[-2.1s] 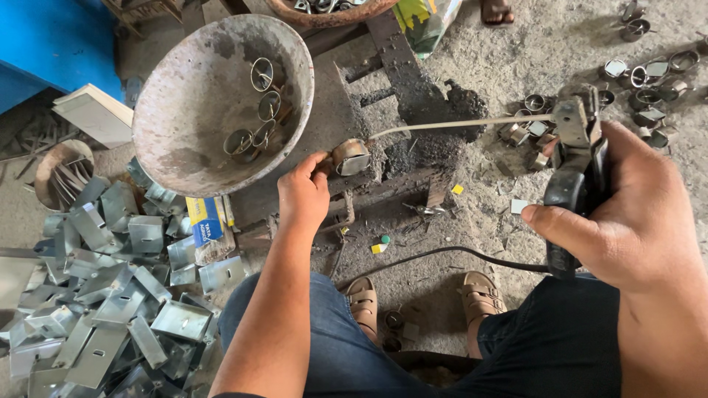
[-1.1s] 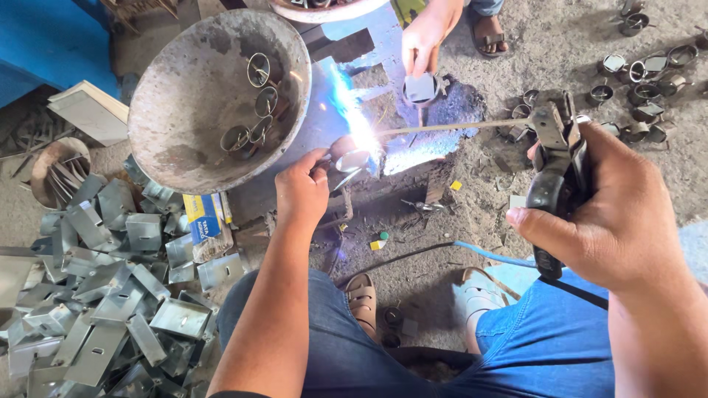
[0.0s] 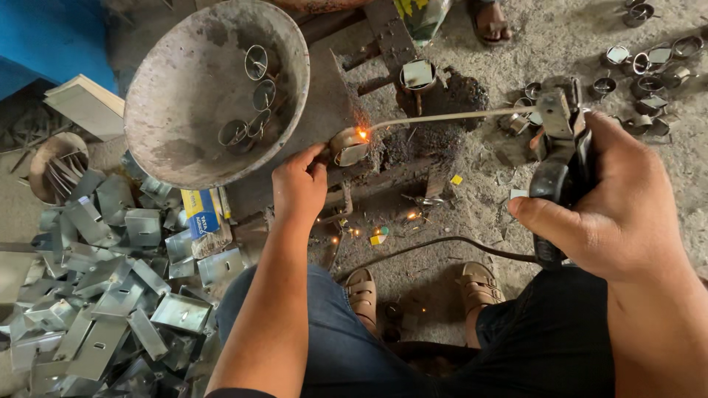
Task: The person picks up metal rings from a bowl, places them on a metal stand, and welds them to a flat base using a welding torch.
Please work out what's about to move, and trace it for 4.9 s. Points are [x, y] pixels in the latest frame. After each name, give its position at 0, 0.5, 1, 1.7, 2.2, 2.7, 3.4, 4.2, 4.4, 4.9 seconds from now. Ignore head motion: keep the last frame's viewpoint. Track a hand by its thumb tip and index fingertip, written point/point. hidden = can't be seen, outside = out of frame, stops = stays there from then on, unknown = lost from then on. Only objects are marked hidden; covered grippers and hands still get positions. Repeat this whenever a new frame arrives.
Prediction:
welding electrode holder with rod: [559, 164] [552, 160] [549, 160] [644, 142] [628, 173] [620, 189] [632, 193] [578, 165] [587, 163] [571, 172]
metal ring with pin and plate: [350, 147] [348, 145] [350, 143] [357, 143] [505, 92] [568, 74] stops
metal ring with pin and plate: [259, 124] [259, 124] [259, 124] [259, 124] [259, 124] [259, 124] [246, 134] [354, 145] [355, 142] [356, 138]
left hand: [319, 162]/[321, 143] [319, 163]/[322, 142] [318, 163]/[321, 142] [332, 158]/[331, 154] [434, 112]/[432, 91] [251, 160]/[255, 159] [239, 145]/[227, 138] [334, 160]/[332, 157] [327, 157]/[330, 147] [324, 155]/[328, 145]
right hand: [522, 206]/[549, 158] [511, 202]/[544, 160] [514, 206]/[542, 160] [579, 166]/[633, 120] unknown

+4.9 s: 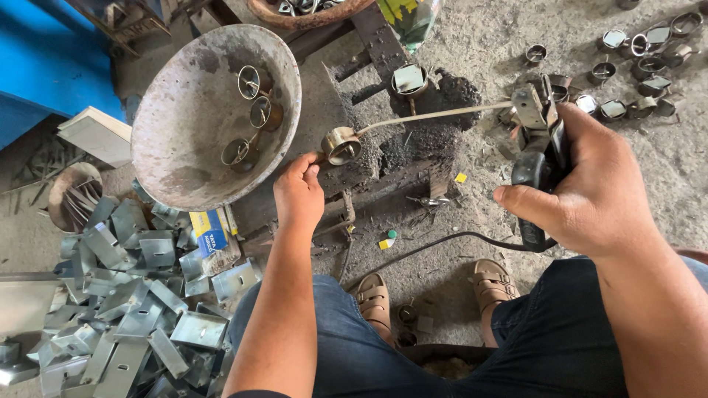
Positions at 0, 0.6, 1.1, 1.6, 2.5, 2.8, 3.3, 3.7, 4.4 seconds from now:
welding electrode holder with rod: [538, 155] [534, 153] [531, 154] [535, 148] [547, 141] [599, 128] [602, 171] [600, 174] [594, 182]
metal ring with pin and plate: [342, 146] [338, 148] [338, 147] [335, 143] [337, 140] [342, 153] [477, 91] hidden hidden
metal ring with pin and plate: [236, 153] [236, 153] [236, 153] [236, 153] [236, 153] [236, 153] [236, 153] [236, 153] [205, 154]
left hand: [313, 165]/[315, 156] [315, 162]/[319, 153] [314, 163]/[319, 151] [311, 164]/[312, 153] [314, 162]/[312, 154] [331, 168]/[328, 168] [385, 133]/[379, 102] [228, 158]/[214, 173] [206, 174]/[196, 168]
right hand: [508, 193]/[527, 154] [507, 194]/[524, 147] [504, 197]/[522, 149] [504, 189]/[528, 145] [506, 175]/[537, 143] [542, 156]/[580, 115] [611, 170]/[615, 154] unknown

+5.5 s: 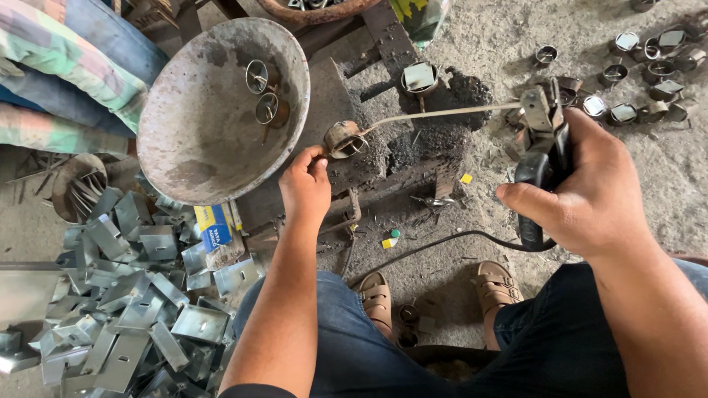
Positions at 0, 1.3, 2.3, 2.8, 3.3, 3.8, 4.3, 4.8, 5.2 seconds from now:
welding electrode holder with rod: [542, 157] [527, 158] [525, 167] [540, 155] [526, 160] [526, 158] [528, 155] [567, 143] [606, 136]
right hand: [510, 186]/[539, 160] [496, 191]/[518, 151] [491, 202]/[523, 167] [501, 184]/[530, 153] [494, 193]/[523, 165] [495, 193]/[527, 165] [494, 192]/[523, 157] [519, 170]/[553, 139] [551, 157]/[589, 126]

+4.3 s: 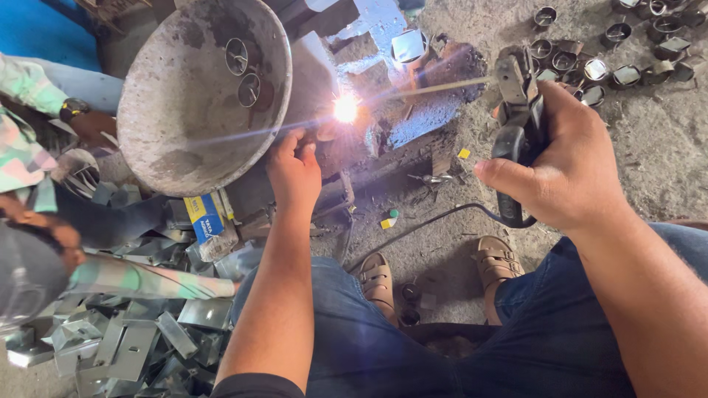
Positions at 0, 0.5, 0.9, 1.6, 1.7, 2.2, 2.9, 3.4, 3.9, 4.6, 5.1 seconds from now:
welding electrode holder with rod: [517, 128] [556, 112] [597, 101] [621, 135] [621, 138] [624, 140] [543, 132] [520, 147] [507, 160] [495, 163] [492, 171]
metal ring with pin and plate: [329, 124] [332, 123] [338, 130] [553, 39] stops
metal ring with pin and plate: [250, 90] [250, 90] [250, 90] [250, 90] [250, 90] [243, 106] [317, 148] [324, 150] [327, 147] stops
left hand: [310, 145]/[306, 133] [313, 145]/[307, 136] [320, 152]/[313, 150] [267, 115]/[270, 109] [239, 127]/[239, 125] [248, 135]/[253, 130] [304, 170]/[308, 162] [311, 169]/[306, 157] [310, 167]/[306, 160] stops
right hand: [483, 169]/[513, 131] [507, 144]/[543, 110] [541, 128]/[579, 92] [651, 113]/[646, 113] [654, 111]/[644, 116] [661, 106]/[644, 123] [513, 150]/[537, 116] [485, 186]/[509, 146] [479, 194]/[506, 162] [481, 182]/[494, 140] [485, 182]/[488, 127]

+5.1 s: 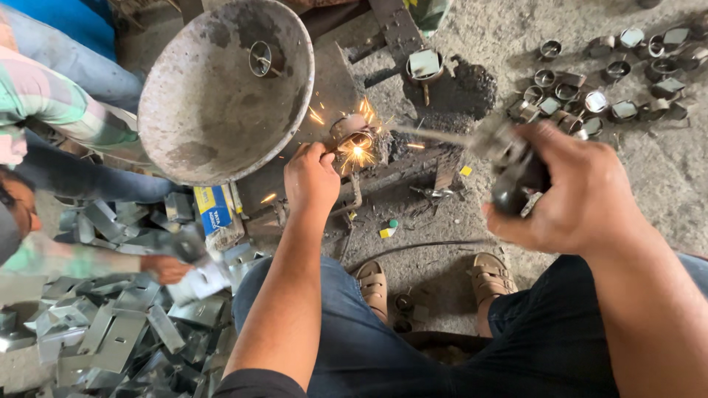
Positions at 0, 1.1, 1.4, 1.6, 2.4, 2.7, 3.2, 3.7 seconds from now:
welding electrode holder with rod: [515, 171] [536, 147] [563, 133] [532, 153] [528, 157] [534, 151] [541, 138] [530, 141]
right hand: [508, 182]/[516, 130] [514, 171]/[533, 147] [536, 153]/[562, 136] [509, 178]/[536, 157] [499, 189]/[522, 153] [503, 184]/[525, 146] [508, 168]/[533, 139] [501, 176]/[523, 149]

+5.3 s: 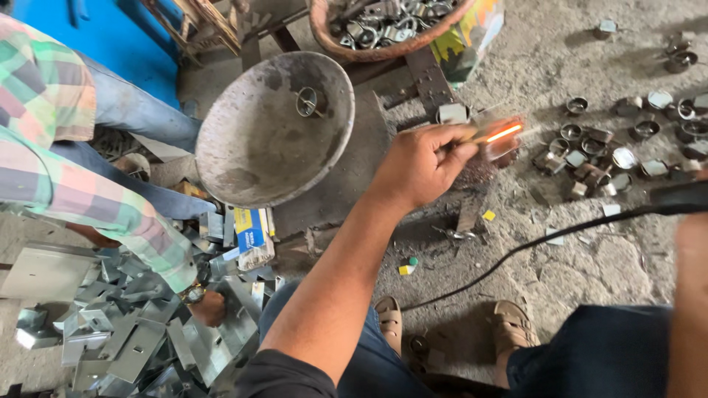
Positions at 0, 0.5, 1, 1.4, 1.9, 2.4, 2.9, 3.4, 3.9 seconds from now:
welding electrode holder with rod: [681, 199] outside outside [697, 188] [641, 188] [569, 217] [556, 220] [555, 219] [550, 218]
metal ring with pin and plate: [306, 102] [312, 92] [315, 46] [321, 75] [387, 178] [383, 173] [386, 172] stops
left hand: [470, 143]/[468, 137] [326, 96]/[311, 110] [312, 73]/[313, 76] [314, 112]/[316, 109] [364, 194]/[364, 190] [359, 188]/[359, 178] [362, 187]/[362, 176] [365, 187]/[366, 177] [358, 187]/[361, 178]
right hand: outside outside outside [661, 182]/[692, 166] [611, 195]/[637, 174] [530, 235]/[559, 205] [525, 241]/[560, 222] [524, 242]/[555, 218] [518, 242]/[548, 209]

